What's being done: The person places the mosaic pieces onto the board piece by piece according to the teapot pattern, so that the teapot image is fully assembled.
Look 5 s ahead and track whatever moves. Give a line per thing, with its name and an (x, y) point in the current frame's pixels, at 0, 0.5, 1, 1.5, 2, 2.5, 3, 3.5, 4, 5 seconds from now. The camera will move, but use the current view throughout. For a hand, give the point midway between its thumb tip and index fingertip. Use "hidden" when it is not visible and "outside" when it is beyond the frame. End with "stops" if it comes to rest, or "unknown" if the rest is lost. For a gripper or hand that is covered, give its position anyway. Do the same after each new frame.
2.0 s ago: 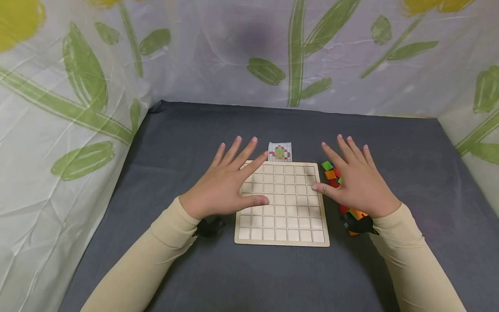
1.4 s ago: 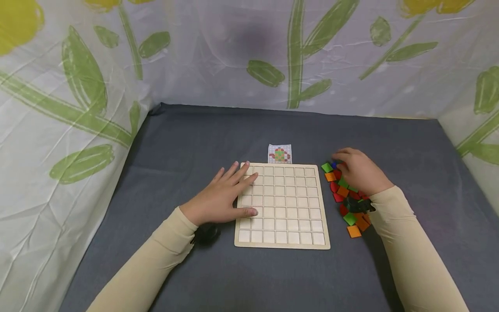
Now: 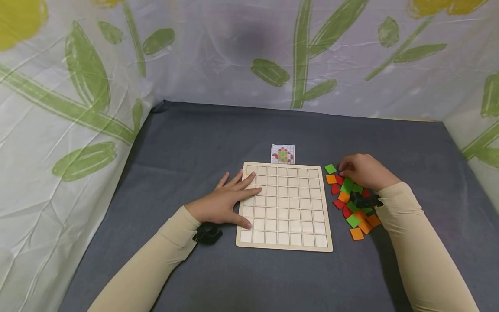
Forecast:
blue semicircle tile: (340, 172) (328, 167) (288, 167) (281, 173) stops
orange square tile: (331, 179) (331, 179) (331, 179) (331, 179) (331, 179) (331, 179) (331, 179) (330, 178) (329, 178) (285, 183)
right hand: (331, 173) (321, 167) (283, 169) (274, 173) (276, 175) (298, 175) (319, 178) (319, 180) (321, 180) (279, 183)

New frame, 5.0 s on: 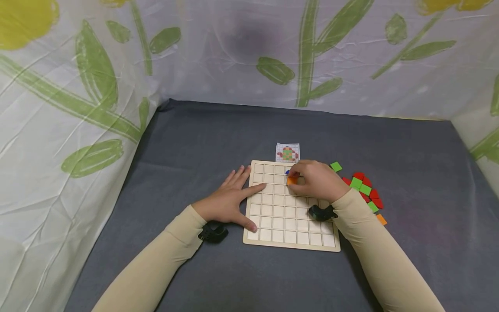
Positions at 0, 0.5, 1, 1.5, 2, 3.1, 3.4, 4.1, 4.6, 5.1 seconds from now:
red quarter-circle tile: (345, 180) (345, 180) (345, 180) (345, 180) (345, 179) (342, 180) (322, 178) (283, 175) (279, 180) (280, 180)
right hand: (283, 182) (281, 181) (288, 180) (325, 175) (333, 181) (332, 182) (317, 177) (277, 175) (273, 179) (278, 181)

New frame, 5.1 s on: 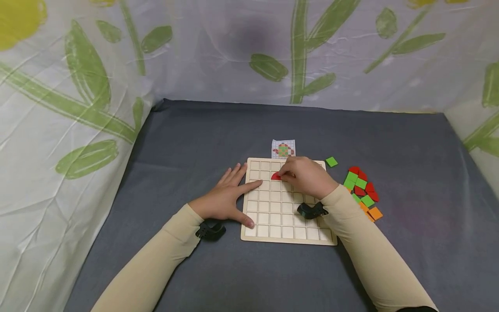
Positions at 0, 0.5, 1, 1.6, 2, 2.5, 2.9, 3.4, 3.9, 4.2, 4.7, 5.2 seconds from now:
red quarter-circle tile: (333, 185) (333, 185) (333, 185) (333, 188) (330, 178) (311, 175) (299, 175) stops
right hand: (274, 178) (305, 177) (322, 186) (324, 189) (322, 181) (304, 175) (292, 176) (290, 178) stops

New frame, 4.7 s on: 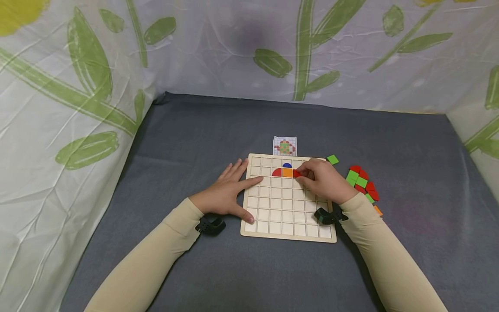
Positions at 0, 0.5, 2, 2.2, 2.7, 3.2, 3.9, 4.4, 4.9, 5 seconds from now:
green square tile: (352, 175) (352, 175) (352, 175) (352, 175) (351, 176) (351, 175) (338, 174) (311, 178) (298, 183) (298, 184)
right hand: (289, 177) (288, 175) (322, 178) (330, 180) (340, 174) (342, 175) (332, 174) (307, 178) (293, 182) (292, 182)

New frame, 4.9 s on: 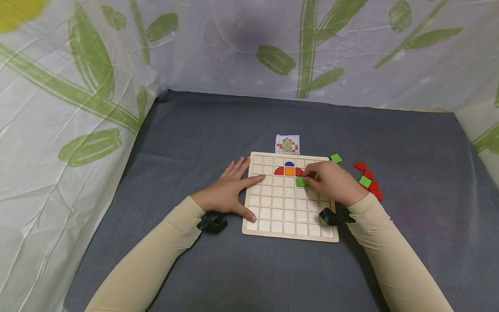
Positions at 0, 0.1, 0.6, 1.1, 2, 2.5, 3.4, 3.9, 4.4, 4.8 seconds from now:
green square tile: (336, 158) (336, 158) (336, 158) (335, 158) (333, 158) (335, 160) (292, 181) stops
right hand: (296, 181) (295, 181) (295, 182) (305, 172) (326, 161) (326, 162) (287, 182) (282, 185) (287, 185) (308, 182)

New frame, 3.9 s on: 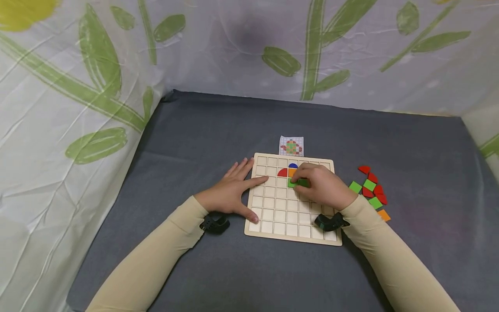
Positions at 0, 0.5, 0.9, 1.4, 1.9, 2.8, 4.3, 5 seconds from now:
green square tile: (356, 187) (356, 187) (356, 187) (356, 187) (356, 188) (347, 189) (281, 180) (281, 182)
right hand: (285, 187) (291, 187) (311, 185) (336, 186) (342, 189) (340, 188) (278, 180) (278, 182)

